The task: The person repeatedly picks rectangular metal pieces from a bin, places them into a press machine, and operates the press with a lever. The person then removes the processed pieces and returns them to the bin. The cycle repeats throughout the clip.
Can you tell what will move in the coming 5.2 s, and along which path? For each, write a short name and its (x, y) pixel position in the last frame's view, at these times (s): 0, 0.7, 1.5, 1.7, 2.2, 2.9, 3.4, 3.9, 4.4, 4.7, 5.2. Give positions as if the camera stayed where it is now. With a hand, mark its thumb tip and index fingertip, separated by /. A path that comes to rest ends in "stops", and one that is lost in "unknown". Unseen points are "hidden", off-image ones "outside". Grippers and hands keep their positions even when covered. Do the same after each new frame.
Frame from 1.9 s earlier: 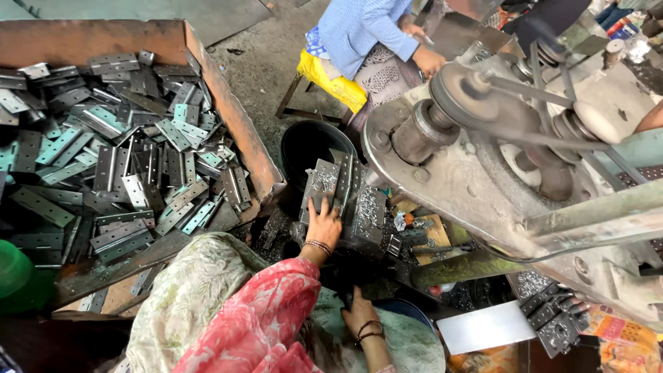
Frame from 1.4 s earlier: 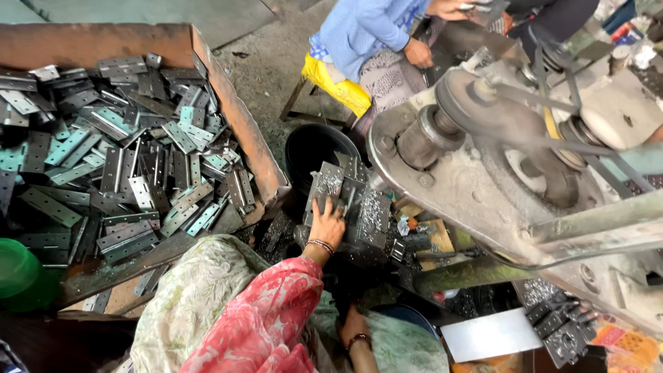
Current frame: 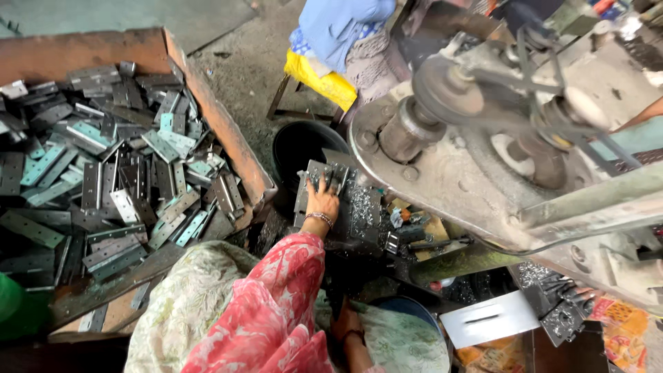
dark steel hinge: (338, 182) (334, 222) (352, 238) (363, 223) (332, 212) (337, 203) (339, 198) (339, 189) (340, 182) stops
metal press lever with black grip: (336, 295) (340, 287) (352, 306) (352, 306) (342, 278) (341, 292) (339, 299) (338, 296) (346, 290) (338, 296) (344, 267)
left hand: (338, 199)/(336, 190) (324, 250)/(325, 238) (335, 233)/(338, 224) (336, 221)/(340, 204) (329, 240)/(329, 230) (331, 230)/(330, 220) (333, 224)/(332, 214) (336, 212)/(334, 204) (337, 215)/(334, 206) (336, 213)/(334, 204) (219, 209)/(212, 188)
right hand: (333, 314)/(347, 288) (339, 307)/(354, 283) (364, 253)/(372, 243) (373, 237)/(380, 230) (343, 281)/(350, 259) (338, 316)/(354, 294) (333, 316)/(347, 294) (335, 316)/(350, 294) (342, 312)/(354, 297) (332, 316)/(348, 295) (353, 303)/(365, 285)

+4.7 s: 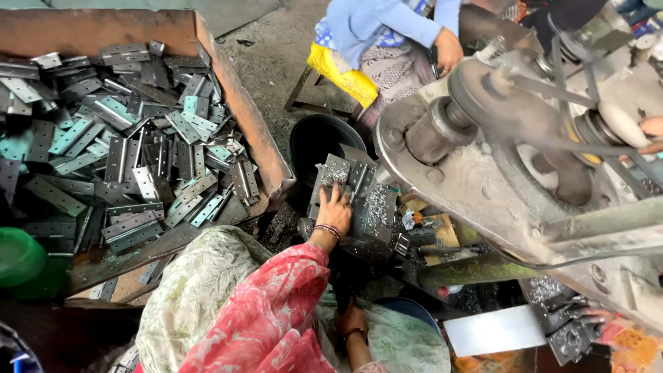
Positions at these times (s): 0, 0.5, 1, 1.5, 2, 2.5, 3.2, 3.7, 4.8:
gray steel hinge: (131, 227) (131, 227) (130, 210) (178, 189) (351, 216) (347, 218) (349, 203) (352, 193) (354, 187)
metal press lever with black grip: (343, 292) (351, 264) (356, 269) (350, 271) (349, 285) (348, 288) (341, 293) stops
left hand: (349, 210)/(349, 201) (235, 196)/(230, 174) (144, 204)/(144, 191) (188, 186)/(175, 169) (353, 251)/(366, 233) (343, 249)/(344, 233) (345, 230)/(348, 214) (344, 217)/(345, 209) (350, 202)/(348, 197)
right hand: (335, 311)/(353, 293) (357, 301)/(371, 284) (359, 304)/(378, 281) (354, 308)/(370, 290) (346, 306)/(362, 291) (341, 309)/(357, 294) (332, 311)/(350, 292) (340, 306)/(357, 286) (340, 311)/(355, 293)

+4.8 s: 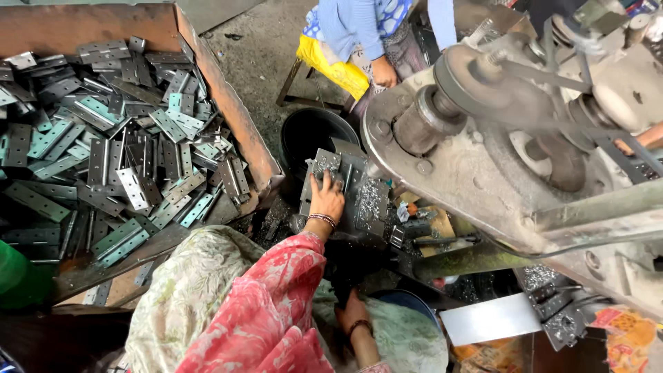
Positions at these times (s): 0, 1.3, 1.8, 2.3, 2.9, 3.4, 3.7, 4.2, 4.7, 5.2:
gray steel hinge: (345, 180) (340, 217) (351, 226) (343, 203) (344, 197) (344, 198) (342, 195) (346, 188) (347, 180) (348, 179)
left hand: (343, 196)/(341, 191) (331, 241)/(332, 227) (329, 220)/(328, 212) (323, 211)/(325, 192) (341, 223)/(338, 215) (340, 222)/(337, 213) (339, 222)/(338, 208) (340, 213)/(338, 205) stops
right hand: (337, 305)/(352, 287) (341, 296)/(357, 280) (357, 252)/(368, 240) (350, 238)/(344, 213) (341, 305)/(356, 280) (343, 302)/(358, 279) (330, 303)/(348, 280) (340, 302)/(355, 280) (339, 302)/(356, 277) (331, 302)/(347, 279)

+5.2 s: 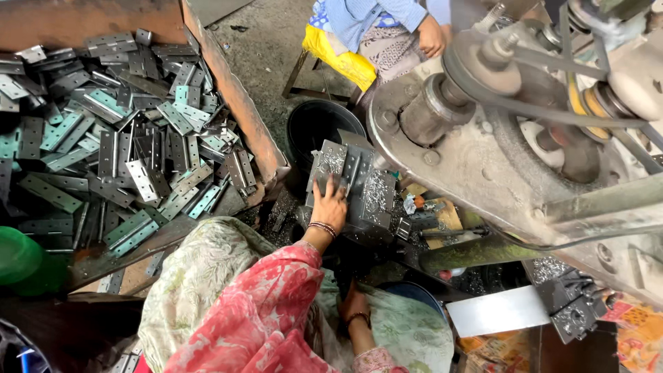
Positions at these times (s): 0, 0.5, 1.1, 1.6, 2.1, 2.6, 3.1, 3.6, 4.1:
teal-tinted steel hinge: (131, 232) (131, 232) (131, 232) (125, 222) (165, 187) (350, 204) (349, 200) (350, 189) (351, 184)
metal press lever with black grip: (344, 281) (345, 278) (353, 249) (359, 254) (352, 255) (353, 269) (350, 270) (354, 271) (344, 279)
left hand: (344, 205)/(344, 193) (350, 194)/(348, 183) (245, 197)/(241, 175) (148, 228)/(134, 201) (179, 206)/(174, 184) (339, 197)/(344, 183) (353, 237)/(354, 211) (355, 214)/(352, 196) (355, 213)/(355, 192)
right hand: (337, 294)/(353, 271) (340, 295)/(356, 269) (358, 283)/(371, 261) (364, 287)/(380, 267) (357, 290)/(374, 267) (349, 287)/(365, 266) (346, 289)/(361, 272) (350, 291)/(365, 270) (336, 292)/(354, 270)

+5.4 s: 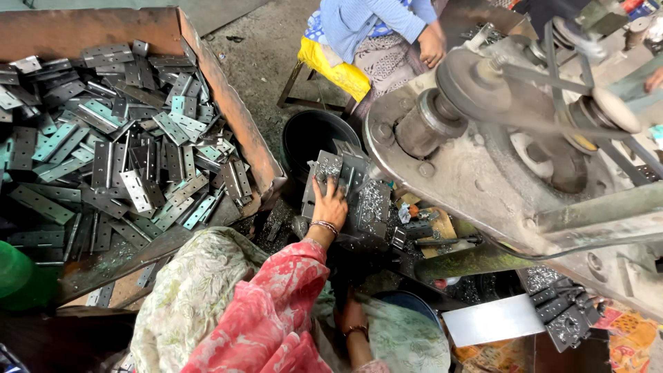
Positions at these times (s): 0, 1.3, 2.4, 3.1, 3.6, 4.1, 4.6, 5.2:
teal-tinted steel hinge: (349, 180) (350, 176) (347, 227) (347, 206) (346, 199) (347, 195) (347, 191) (348, 181)
metal press lever with black grip: (341, 289) (349, 277) (354, 261) (351, 274) (349, 283) (346, 286) (340, 291) (340, 290)
left hand: (346, 203)/(345, 194) (346, 197)/(346, 184) (338, 231)/(342, 216) (336, 224)/(338, 204) (343, 227)/(339, 221) (341, 221)/(339, 211) (343, 214)/(340, 207) (347, 202)/(341, 199)
right hand: (338, 303)/(354, 277) (344, 299)/(360, 277) (352, 270)/(364, 255) (350, 242)/(349, 221) (346, 309)/(361, 277) (342, 305)/(359, 278) (334, 307)/(348, 282) (337, 305)/(353, 279)

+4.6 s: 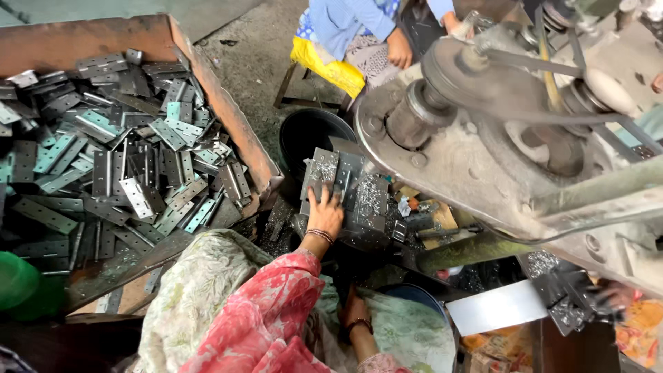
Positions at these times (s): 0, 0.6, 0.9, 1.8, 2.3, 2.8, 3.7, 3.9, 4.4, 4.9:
teal-tinted steel hinge: (345, 188) (345, 177) (346, 179) (347, 166) stops
shiny steel hinge: (140, 197) (140, 197) (140, 197) (140, 197) (139, 192) (135, 205) (342, 205) (341, 202) (343, 192) (342, 186)
metal press lever with black grip: (344, 287) (344, 286) (346, 285) (353, 268) (361, 257) (361, 264) (353, 269) (353, 268) (347, 284) (346, 282)
left hand: (341, 210)/(339, 203) (345, 198)/(339, 195) (339, 213)/(338, 202) (299, 196)/(298, 177) (171, 206)/(145, 194) (157, 205)/(123, 200) (351, 243)/(353, 220) (341, 227)/(336, 216) (340, 218)/(337, 211) (343, 221)/(339, 214)
right hand: (338, 303)/(352, 277) (341, 301)/(356, 275) (343, 301)/(359, 272) (354, 293)/(365, 264) (373, 294)/(384, 264) (371, 301)/(385, 273) (351, 291)/(365, 264) (351, 295)/(365, 263) (344, 303)/(357, 275) (342, 297)/(358, 272)

